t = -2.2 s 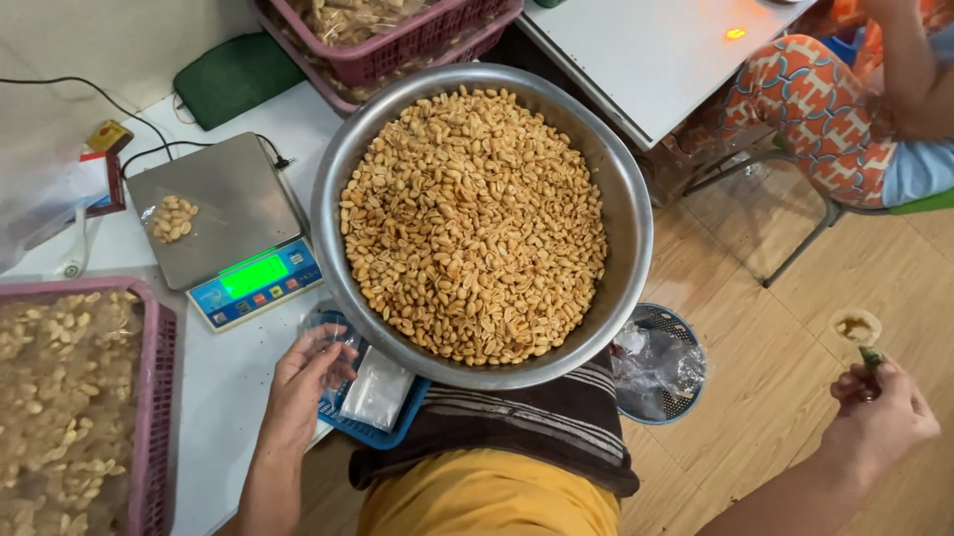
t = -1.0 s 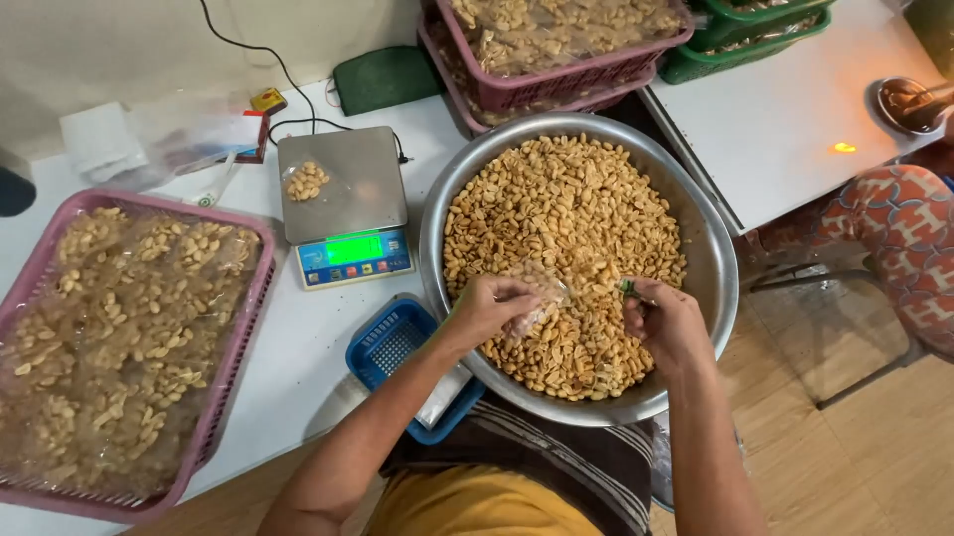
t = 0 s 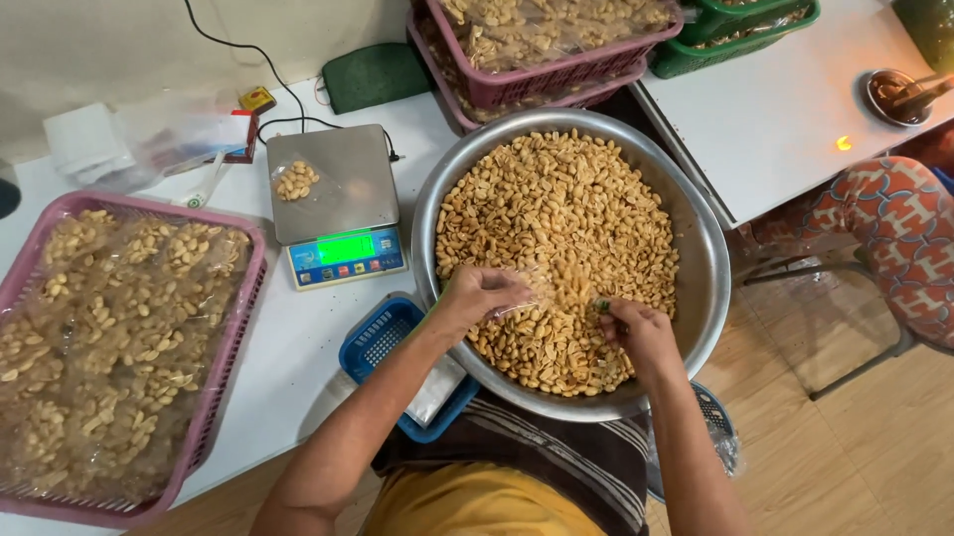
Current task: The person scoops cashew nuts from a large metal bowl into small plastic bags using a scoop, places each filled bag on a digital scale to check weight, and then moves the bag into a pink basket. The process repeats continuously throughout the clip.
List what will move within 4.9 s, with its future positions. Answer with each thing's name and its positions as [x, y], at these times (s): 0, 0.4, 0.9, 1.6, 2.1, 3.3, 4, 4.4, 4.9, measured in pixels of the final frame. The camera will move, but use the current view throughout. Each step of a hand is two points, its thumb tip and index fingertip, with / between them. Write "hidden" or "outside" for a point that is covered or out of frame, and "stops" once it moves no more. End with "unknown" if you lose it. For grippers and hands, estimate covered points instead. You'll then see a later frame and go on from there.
small clear scoop with green handle: [584, 299] [575, 279] [631, 266] [596, 293] [612, 297] [630, 317] [611, 283] [599, 302] [577, 290]
small clear bag of nuts: [295, 182] [295, 182] [295, 182] [297, 181] [478, 291] [59, 273] hidden hidden hidden
small clear bag of nuts: [525, 292] [539, 304] [553, 301] [366, 185] stops
small clear bag of nuts: hidden hidden hidden hidden hidden hidden hidden [474, 328] [554, 311]
left hand: [531, 293]/[523, 293] [544, 298]/[546, 293] [558, 296]/[562, 281] [299, 197]/[295, 189] [498, 323]/[482, 284] [114, 259]/[117, 258] [406, 357]/[406, 359] [486, 335]/[486, 340] [550, 322]/[558, 302]
right hand: [616, 307]/[606, 310] [606, 305]/[595, 287] [644, 300]/[640, 283] [612, 317]/[605, 305] [644, 313]/[632, 302] [655, 330]/[652, 321] [620, 300]/[615, 296] [629, 307]/[620, 310] [602, 318]/[592, 305]

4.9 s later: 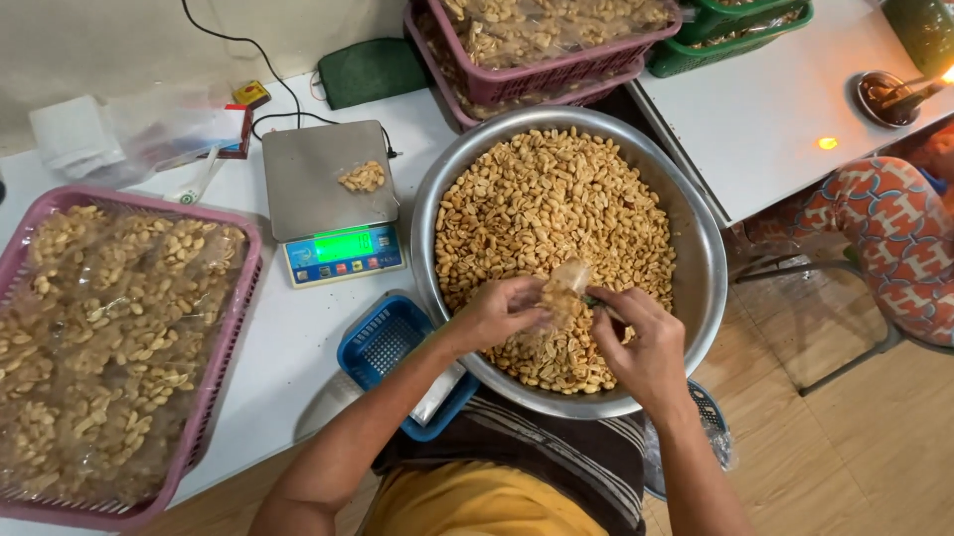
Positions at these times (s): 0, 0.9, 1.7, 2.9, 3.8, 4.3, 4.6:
small clear scoop with green handle: [574, 281] [585, 286] [612, 269] [592, 273] [619, 297] [625, 274] [599, 306]
small clear bag of nuts: [362, 177] [362, 177] [362, 177] [501, 300] [105, 227] hidden hidden
small clear bag of nuts: [552, 302] [532, 311] [553, 317] [303, 187] stops
left hand: [547, 313]/[555, 294] [525, 334]/[540, 292] [565, 311]/[571, 298] [507, 322]/[510, 270] [172, 208]/[132, 197] [415, 359]/[407, 358] [394, 333]/[397, 317]
right hand: [599, 309]/[589, 296] [620, 295]/[607, 289] [646, 286]/[631, 275] [617, 297]/[607, 282] [639, 317]/[634, 302] [627, 293]/[629, 292] [619, 312]/[608, 312]

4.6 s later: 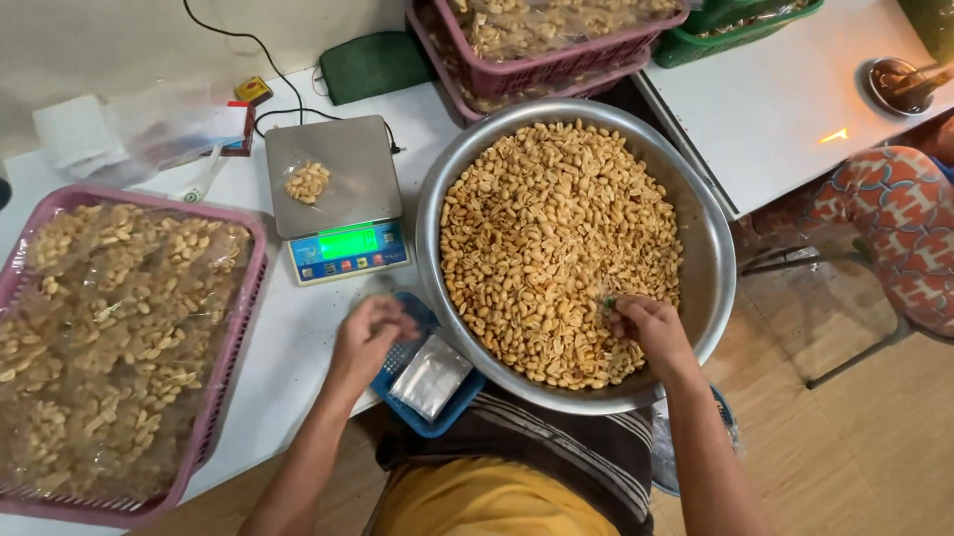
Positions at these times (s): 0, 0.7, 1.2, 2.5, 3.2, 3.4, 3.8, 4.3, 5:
small clear scoop with green handle: [604, 299] [582, 277] [627, 279] [663, 268] [596, 308] [587, 290] [581, 281] [618, 276] [597, 292]
small clear bag of nuts: [388, 325] [552, 299] [490, 240] [370, 184] [370, 184] [370, 184] [370, 184] [370, 184] [383, 196]
small clear bag of nuts: hidden hidden hidden hidden [480, 322] [522, 307] [554, 301] [492, 250] [308, 188]
left hand: [398, 328]/[401, 311] [550, 315]/[553, 287] [500, 238]/[499, 233] [413, 364]/[400, 337] [495, 330]/[493, 337] [528, 320]/[526, 315] [555, 320]/[559, 297] [500, 247]/[499, 244] [360, 180]/[369, 180]
right hand: [624, 305]/[612, 305] [608, 310]/[599, 293] [656, 295]/[646, 289] [667, 287]/[668, 281] [625, 307]/[613, 318] [623, 302]/[608, 295] [609, 310]/[598, 295] [649, 296]/[639, 283] [631, 307]/[621, 296]

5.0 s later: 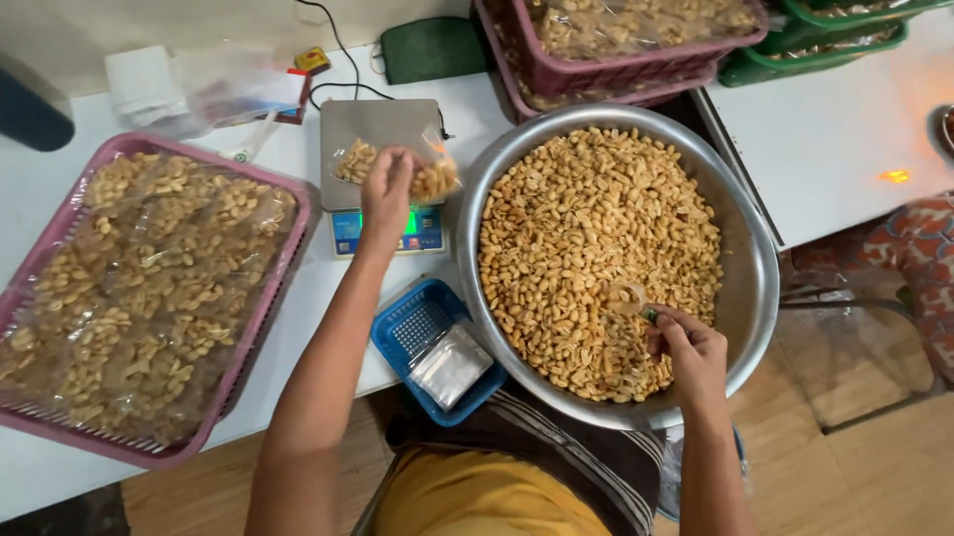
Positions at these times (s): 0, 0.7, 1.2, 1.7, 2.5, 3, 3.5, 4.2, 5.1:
small clear scoop with green handle: [630, 301] [637, 300] [656, 314] [705, 274] [621, 300] [644, 291] [667, 300] [645, 313] [656, 318]
small clear bag of nuts: [432, 177] [573, 321] [147, 223] hidden hidden hidden hidden hidden hidden
small clear bag of nuts: [356, 161] [356, 161] [356, 161] [356, 161] [356, 161] [356, 161] [356, 161] [462, 257] hidden
small clear bag of nuts: hidden hidden hidden hidden [565, 319] [592, 309] [434, 161] [411, 151] [411, 151]
left hand: [412, 158]/[420, 159] [569, 344]/[587, 300] [170, 238]/[176, 229] [453, 352]/[434, 342] [581, 332]/[576, 320] [591, 336]/[598, 304] [460, 160]/[458, 160] [450, 251]/[466, 243] [252, 233]/[255, 239]
right hand: [663, 320]/[654, 308] [679, 319]/[664, 304] [686, 330]/[679, 329] [695, 294]/[696, 304] [662, 319]/[644, 307] [683, 318]/[667, 299] [698, 316]/[683, 311] [677, 326]/[663, 324] [689, 334]/[675, 328]

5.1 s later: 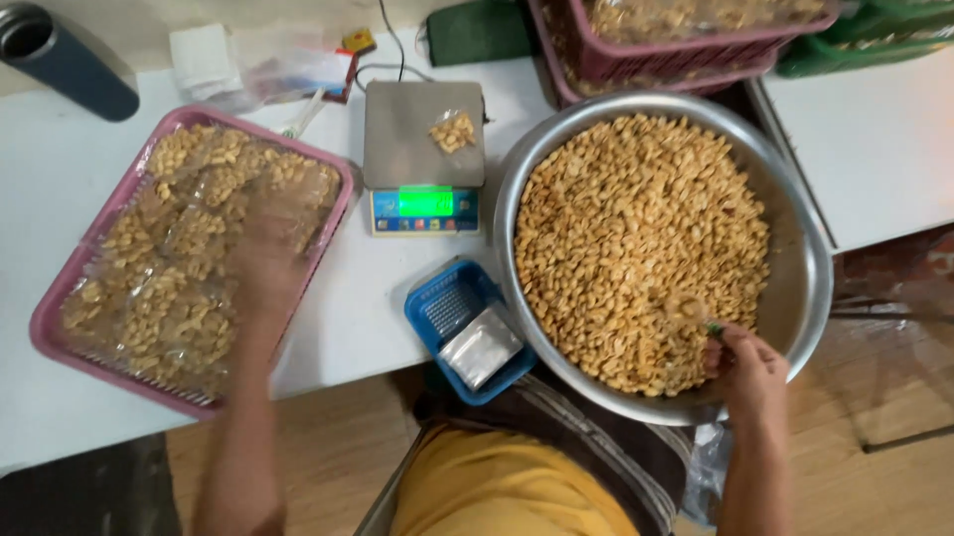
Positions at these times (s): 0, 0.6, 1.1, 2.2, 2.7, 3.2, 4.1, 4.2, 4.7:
small clear scoop with green handle: [693, 314] [749, 267] [673, 307] [675, 281] [690, 289] [679, 300] [674, 316] [679, 313] [683, 307]
small clear bag of nuts: [452, 132] [452, 132] [452, 132] [452, 132] [452, 132] [453, 134] [624, 353] [637, 362] [462, 209]
small clear bag of nuts: hidden hidden [530, 316] [629, 303] [537, 195] [393, 130] stops
left hand: [296, 204]/[299, 211] [480, 337]/[467, 325] [529, 316]/[539, 313] [621, 325]/[636, 290] [540, 190]/[541, 188] [458, 142]/[457, 140] [629, 333]/[636, 329] [641, 348]/[650, 343] [455, 222]/[466, 209]
right hand: [727, 333]/[713, 326] [736, 282]/[734, 280] [703, 313]/[692, 318] [710, 313]/[697, 293] [728, 312]/[710, 297] [714, 323]/[699, 311] [708, 327]/[694, 317] [706, 322]/[697, 313] [717, 326]/[710, 321]

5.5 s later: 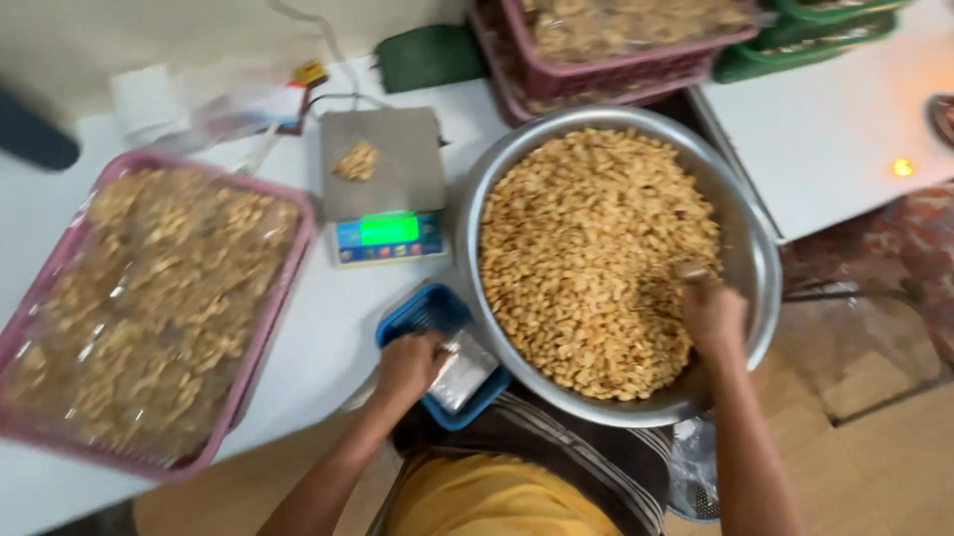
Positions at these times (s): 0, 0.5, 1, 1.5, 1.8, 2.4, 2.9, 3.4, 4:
small clear scoop with green handle: [693, 272] [639, 301] [616, 292] [659, 291] [633, 299] [645, 289] [647, 291] [645, 290] [641, 278]
small clear bag of nuts: [355, 161] [355, 161] [355, 161] [355, 161] [355, 161] [507, 267] [597, 320] [595, 318] [585, 314]
small clear bag of nuts: hidden [510, 324] [591, 311] [515, 216] [420, 164] stops
left hand: [452, 357]/[439, 350] [521, 325]/[518, 322] [593, 325]/[595, 290] [520, 214]/[519, 203] [409, 188]/[417, 166] [529, 303]/[512, 239] [585, 345]/[604, 295] [584, 342]/[602, 292] [582, 342]/[590, 292]
right hand: [694, 288]/[692, 289] [669, 311]/[658, 314] [636, 324]/[627, 310] [675, 319]/[670, 303] [645, 319]/[640, 307] [678, 310]/[667, 297] [685, 315]/[671, 296] [681, 313]/[667, 297] [677, 299]/[663, 285]

